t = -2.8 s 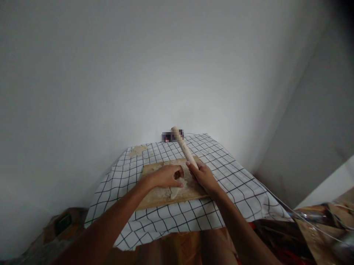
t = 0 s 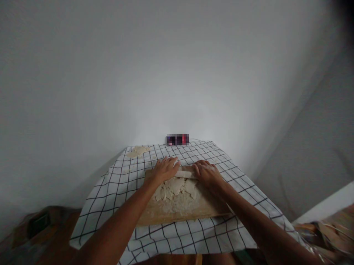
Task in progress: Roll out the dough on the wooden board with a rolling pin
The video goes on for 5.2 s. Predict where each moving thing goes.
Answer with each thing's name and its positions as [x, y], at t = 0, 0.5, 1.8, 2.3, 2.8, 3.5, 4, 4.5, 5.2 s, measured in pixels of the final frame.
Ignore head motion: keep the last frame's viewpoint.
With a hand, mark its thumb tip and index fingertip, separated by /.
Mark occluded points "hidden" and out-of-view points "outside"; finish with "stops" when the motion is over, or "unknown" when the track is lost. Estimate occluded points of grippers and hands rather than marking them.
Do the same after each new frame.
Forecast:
wooden rolling pin: [185, 174] [184, 169] [183, 177] [181, 169] [182, 174] [183, 187] [181, 173] [180, 173] [184, 187]
left hand: [179, 164]/[179, 160] [178, 154]/[175, 152] [174, 170]/[174, 165] unknown
right hand: [194, 165]/[194, 169] [191, 158]/[191, 163] [194, 168]/[192, 168] [192, 158]/[191, 160] [194, 166]/[193, 162] [195, 179]/[191, 177] [189, 159]/[190, 163] [190, 160]/[190, 164] [196, 183]/[192, 180]

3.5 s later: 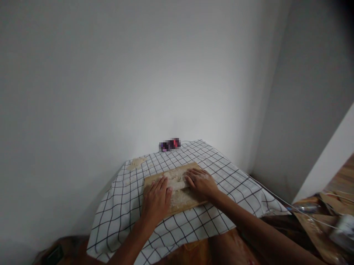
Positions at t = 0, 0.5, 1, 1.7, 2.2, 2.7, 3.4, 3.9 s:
wooden rolling pin: [178, 186] [176, 175] [175, 175] [179, 186] [178, 175] [178, 177] [181, 190] [179, 185]
left hand: [170, 188]/[170, 179] [168, 169]/[168, 168] [166, 167]/[167, 168] [169, 189]/[171, 180] unknown
right hand: [186, 177]/[185, 176] [181, 161]/[183, 165] [182, 162]/[183, 166] [187, 181]/[185, 179] [183, 162]/[185, 166] [185, 168]/[186, 170] [189, 180]/[189, 179] [185, 169]/[185, 170]

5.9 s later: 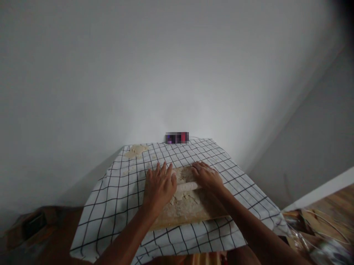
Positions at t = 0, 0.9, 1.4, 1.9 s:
wooden rolling pin: [186, 187] [186, 198] [180, 191] [174, 186]
left hand: [173, 175]/[172, 165] [174, 207]/[173, 194] unknown
right hand: [194, 170]/[192, 168] [197, 181]/[198, 186] unknown

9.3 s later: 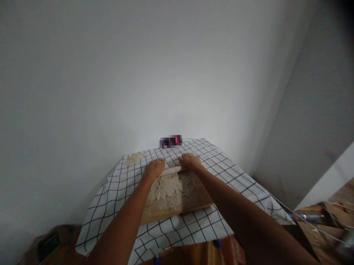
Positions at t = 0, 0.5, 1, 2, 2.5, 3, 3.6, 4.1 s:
wooden rolling pin: [172, 170] [171, 169] [172, 172] [172, 177] [171, 171] [174, 172] [174, 175] [175, 182]
left hand: [162, 162]/[163, 165] [161, 159]/[162, 162] [162, 167]/[163, 166] [163, 176]/[164, 173] [163, 164]/[164, 164] unknown
right hand: [180, 157]/[182, 159] [179, 156]/[182, 157] [182, 159]/[184, 163] [180, 170]/[180, 171] [176, 159]/[179, 161] [178, 162]/[180, 163] [182, 169]/[181, 168] [186, 175]/[185, 179]

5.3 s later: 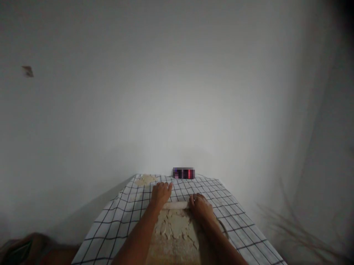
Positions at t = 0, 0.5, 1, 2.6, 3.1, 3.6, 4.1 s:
wooden rolling pin: [178, 205] [177, 205] [181, 214] [186, 213] [186, 214] [189, 223] [187, 232]

